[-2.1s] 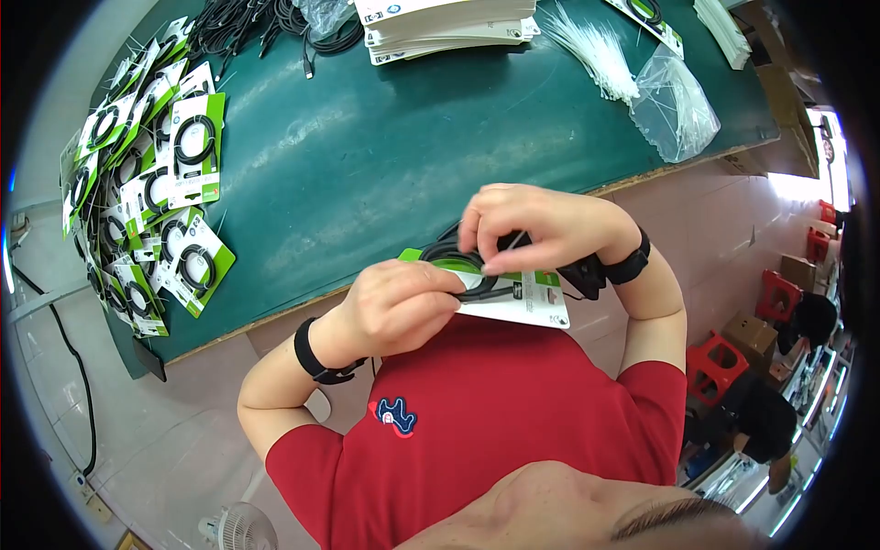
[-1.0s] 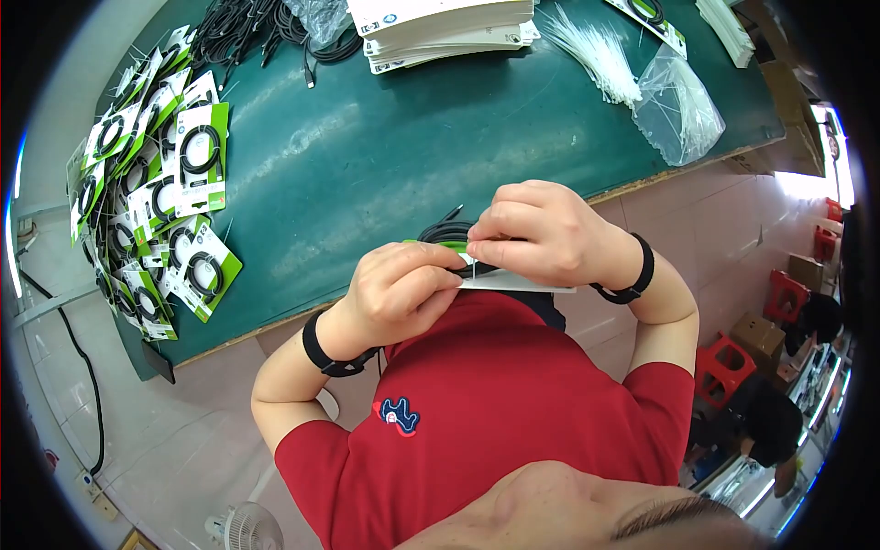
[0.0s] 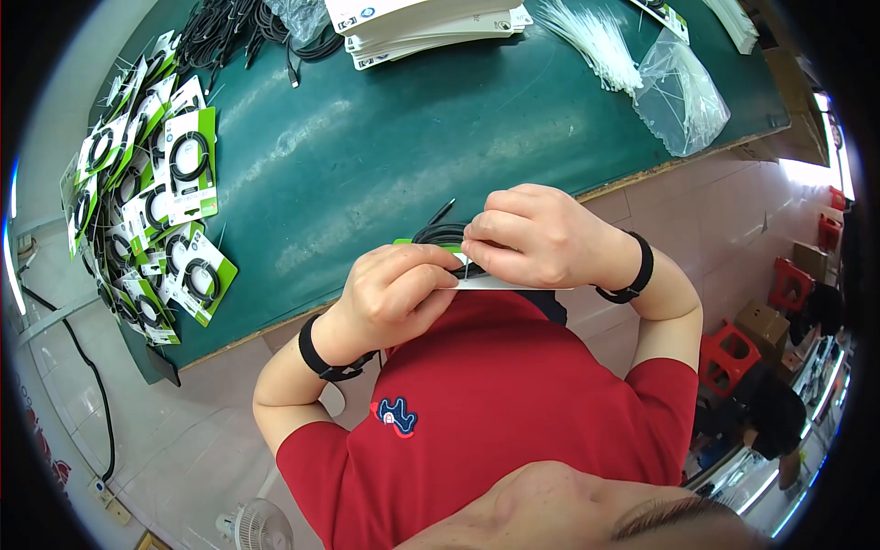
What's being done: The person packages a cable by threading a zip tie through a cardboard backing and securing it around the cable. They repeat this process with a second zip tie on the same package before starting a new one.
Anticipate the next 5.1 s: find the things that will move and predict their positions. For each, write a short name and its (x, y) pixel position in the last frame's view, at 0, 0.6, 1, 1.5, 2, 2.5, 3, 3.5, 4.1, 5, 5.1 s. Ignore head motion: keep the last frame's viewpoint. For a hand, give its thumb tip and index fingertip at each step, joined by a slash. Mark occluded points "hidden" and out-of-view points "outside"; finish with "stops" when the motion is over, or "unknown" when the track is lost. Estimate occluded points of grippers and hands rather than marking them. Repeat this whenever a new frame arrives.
green and white cardboard backing card: (478, 279) (477, 280) (476, 280) (475, 281) (466, 241) (425, 172) (445, 197) (452, 197) (443, 214) (436, 217) (434, 218)
coiled black USB cable: (447, 245) (446, 246) (446, 246) (445, 240) (450, 226) (397, 172) (411, 189) (415, 190) (428, 220) stops
white zip tie: (467, 267) (468, 267) (468, 269) (463, 277) (445, 236) (412, 223) (435, 229) (432, 227) (455, 257) (446, 252) (444, 252)
left hand: (446, 282)/(443, 283) (447, 281)/(442, 284) (446, 282)/(443, 282) (448, 281)/(443, 280) (432, 248)/(422, 243) (397, 209)/(385, 210) (403, 223)/(399, 220) (411, 234)/(406, 230) (445, 270)/(446, 260) (436, 263)/(438, 253) (429, 253)/(428, 239)

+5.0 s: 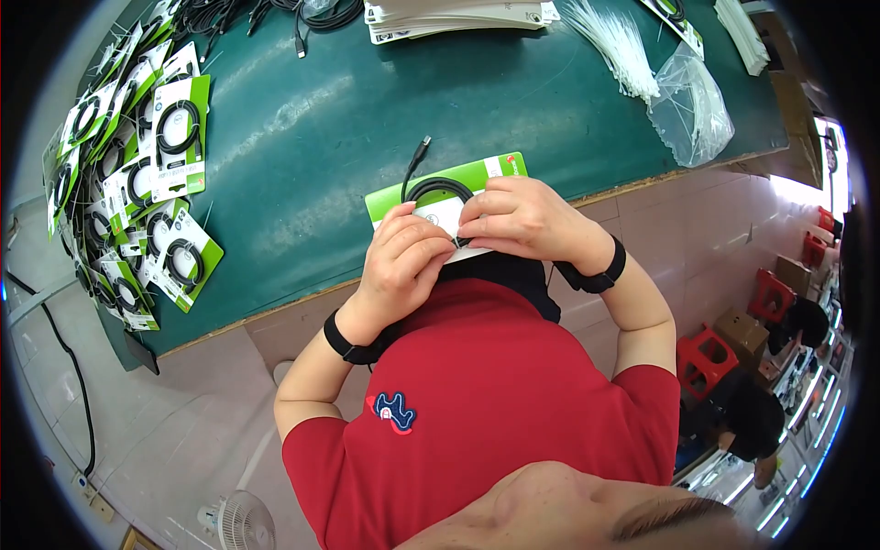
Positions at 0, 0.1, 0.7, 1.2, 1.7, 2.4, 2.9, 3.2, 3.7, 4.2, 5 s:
green and white cardboard backing card: (448, 206) (447, 207) (449, 231) (452, 239) (450, 244) (454, 174) (471, 170) (470, 180) (470, 175) (471, 178) (471, 202)
coiled black USB cable: (439, 206) (439, 207) (453, 224) (451, 233) (452, 240) (443, 194) (459, 191) (463, 197) (461, 191) (463, 194) (466, 215)
white zip tie: (457, 243) (456, 244) (456, 253) (468, 261) (468, 267) (452, 226) (460, 226) (460, 230) (457, 225) (459, 226) (454, 239)
white zip tie: hidden hidden hidden hidden hidden hidden hidden hidden hidden (600, 45) (462, 131)
left hand: (444, 255)/(448, 245) (438, 244)/(441, 229) (421, 218)/(433, 192) (423, 220)/(421, 193) (424, 230)/(418, 203) (426, 206)/(426, 192) (425, 201)/(427, 192) (428, 209)/(431, 202) (426, 207)/(428, 201) (429, 208)/(434, 200) (427, 231)/(434, 223)
right hand: (478, 244)/(470, 233) (478, 245)/(470, 234) (454, 200)/(452, 179) (457, 209)/(455, 194) (457, 217)/(451, 200) (461, 190)/(456, 180) (557, 143)/(558, 128) (627, 73)/(621, 65) (629, 70)/(623, 68) (632, 65)/(628, 57) (468, 87)/(469, 89)

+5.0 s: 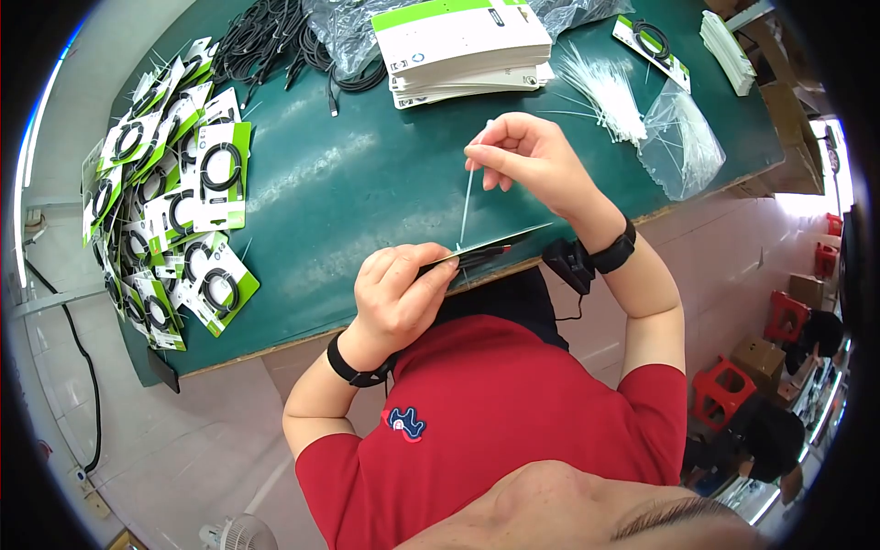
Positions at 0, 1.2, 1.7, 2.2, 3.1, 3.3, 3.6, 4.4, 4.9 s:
green and white cardboard backing card: (478, 246) (480, 248) (479, 247) (479, 248) (474, 239) (459, 237) (472, 228) stops
coiled black USB cable: (474, 257) (474, 259) (475, 257) (474, 258) (470, 249) (459, 249) (466, 242) stops
white zip tie: (469, 188) (458, 200) (456, 203) (461, 219) (470, 253) (458, 251) (460, 272) (474, 266) (467, 289)
left hand: (442, 271)/(448, 263) (442, 272)/(448, 265) (443, 271)/(447, 265) (443, 272)/(447, 266) (441, 259)/(446, 253) (440, 253)/(444, 248) (441, 253)/(442, 247) (440, 267)/(446, 254) (444, 259)/(444, 245)
right hand: (473, 153)/(474, 154) (451, 178)/(456, 181) (450, 184)/(454, 187) unknown

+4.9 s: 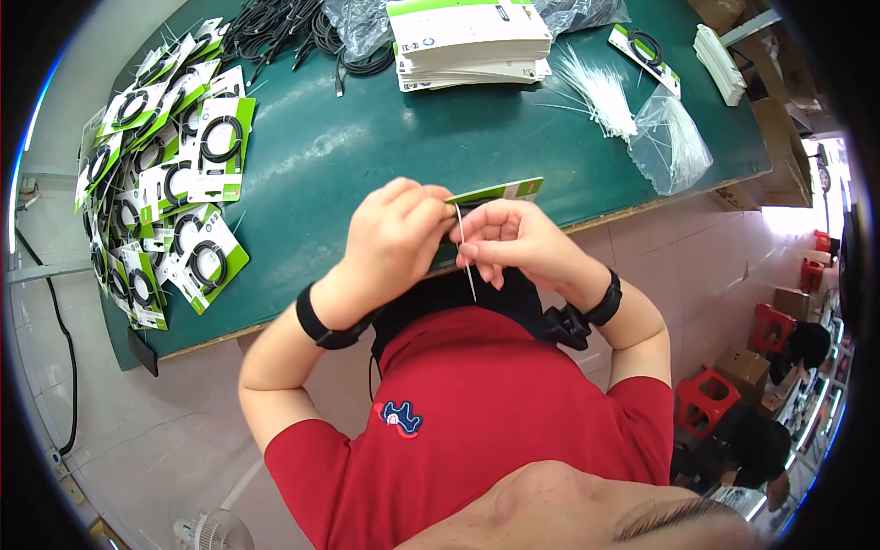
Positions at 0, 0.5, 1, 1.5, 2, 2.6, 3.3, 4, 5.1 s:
green and white cardboard backing card: (474, 198) (475, 270) (468, 276) (467, 274) (467, 264) (466, 265) (464, 267) (501, 227) (432, 189)
coiled black USB cable: (465, 213) (470, 260) (466, 267) (465, 267) (463, 262) (463, 262) (463, 263) (478, 238) (430, 196)
white zip tie: hidden (487, 285) (482, 291) (481, 292) (481, 285) (480, 285) (479, 287) (496, 270) (452, 220)
white zip tie: (465, 254) (470, 217) (459, 228) (458, 233) (459, 232) (458, 232) (455, 233) (453, 204) (404, 194)
left hand: (442, 226)/(444, 210) (458, 232)/(453, 231) (452, 239)/(449, 237) stops
right hand: (467, 245)/(457, 243) (477, 227)/(477, 222) (469, 234)/(470, 226) (468, 237)/(470, 231) (469, 237)/(472, 232) (468, 239)/(470, 233) (470, 244)/(472, 233) (503, 221)/(484, 188) (502, 176)/(500, 152)

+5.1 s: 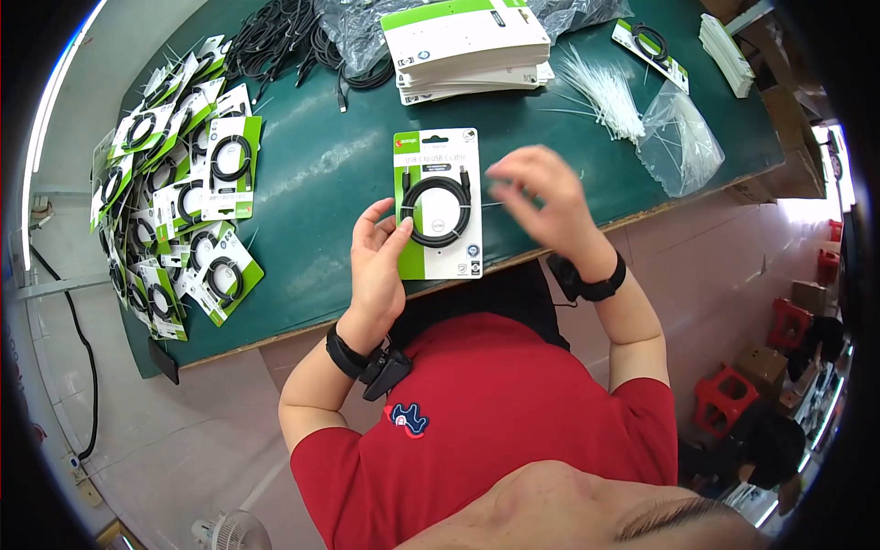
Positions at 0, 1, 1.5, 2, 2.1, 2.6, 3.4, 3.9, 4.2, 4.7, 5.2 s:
green and white cardboard backing card: (437, 203) (445, 222) (448, 219) (442, 216) (440, 218) (441, 219) (506, 299) (510, 297) (501, 299) (473, 306) (483, 339)
coiled black USB cable: (436, 210) (446, 226) (449, 224) (443, 224) (441, 228) (446, 238) (498, 307) (502, 305) (493, 306) hidden hidden
white zip tie: (458, 234) hidden hidden hidden (466, 247) (474, 260) (552, 274) (544, 275) (539, 278) (530, 254) (545, 305)
white zip tie: (410, 209) hidden hidden (412, 236) (410, 237) (415, 249) (488, 261) (483, 270) (475, 271) (463, 255) (465, 318)
white zip tie: hidden hidden hidden hidden hidden hidden (515, 224) (493, 233) (490, 228) (505, 200) (489, 212)
left hand: (405, 221)/(393, 200) (449, 263)/(444, 250) (446, 259)/(437, 240) (436, 255)/(437, 238) (437, 259)/(439, 240) (443, 270)/(446, 244) (484, 308)/(497, 286) (483, 313)/(496, 291) (479, 312)/(489, 290) (467, 311)/(475, 289) (468, 324)/(479, 306)
right hand: (505, 189)/(500, 166) (484, 248)/(472, 242) (474, 256)/(470, 245) (480, 255)/(478, 242) (519, 206)/(517, 195) (603, 113)/(600, 114) (511, 189)/(510, 186) (488, 211)/(481, 210) (487, 230)/(477, 230) (506, 185)/(496, 192) (485, 209)/(478, 210)

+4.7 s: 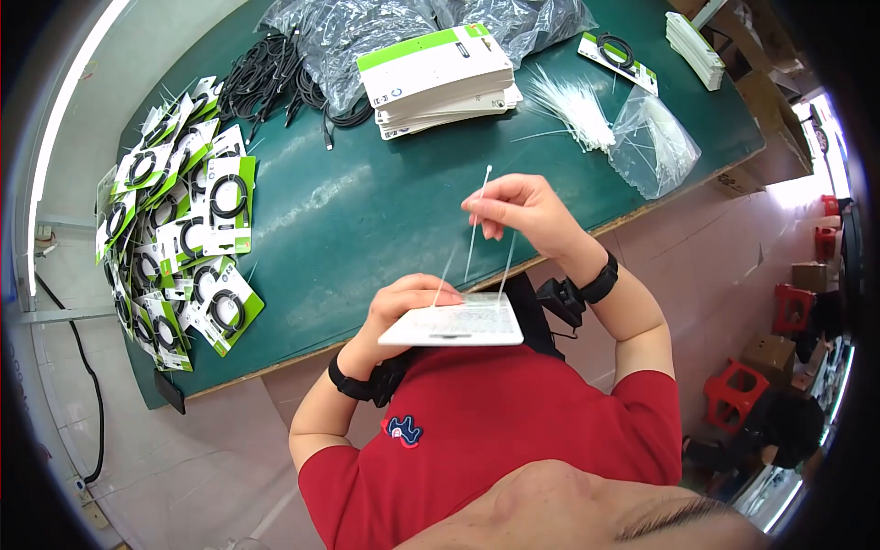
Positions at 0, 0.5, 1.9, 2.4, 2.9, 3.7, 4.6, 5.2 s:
green and white cardboard backing card: (457, 322) (467, 351) (465, 348) (468, 352) (467, 345) (478, 345) (414, 224) (403, 202)
coiled black USB cable: hidden hidden hidden hidden hidden hidden (433, 251) (421, 222)
white zip tie: (506, 268) (523, 314) (526, 324) (531, 333) (530, 320) (530, 294) (464, 263) hidden
white zip tie: (444, 275) (448, 332) (439, 341) (444, 342) (446, 330) (451, 310) (400, 264) (396, 243)
white zip tie: (477, 220) (463, 233) (463, 233) (461, 238) (462, 230) (457, 241) (439, 239) (424, 237)
left hand: (452, 327)/(457, 305) (452, 338)/(460, 320) (456, 338)/(461, 326) (459, 343)/(462, 330) (464, 338)/(456, 322) (455, 318)/(456, 297) (431, 273)/(420, 240) (418, 248)/(405, 228)
right hand: (476, 206)/(468, 213) (459, 230)/(453, 232) (461, 233)/(455, 234) (458, 236)/(451, 238) (457, 241)/(450, 241) (454, 256)/(453, 258) (449, 250)/(441, 251) (442, 238)/(437, 229)

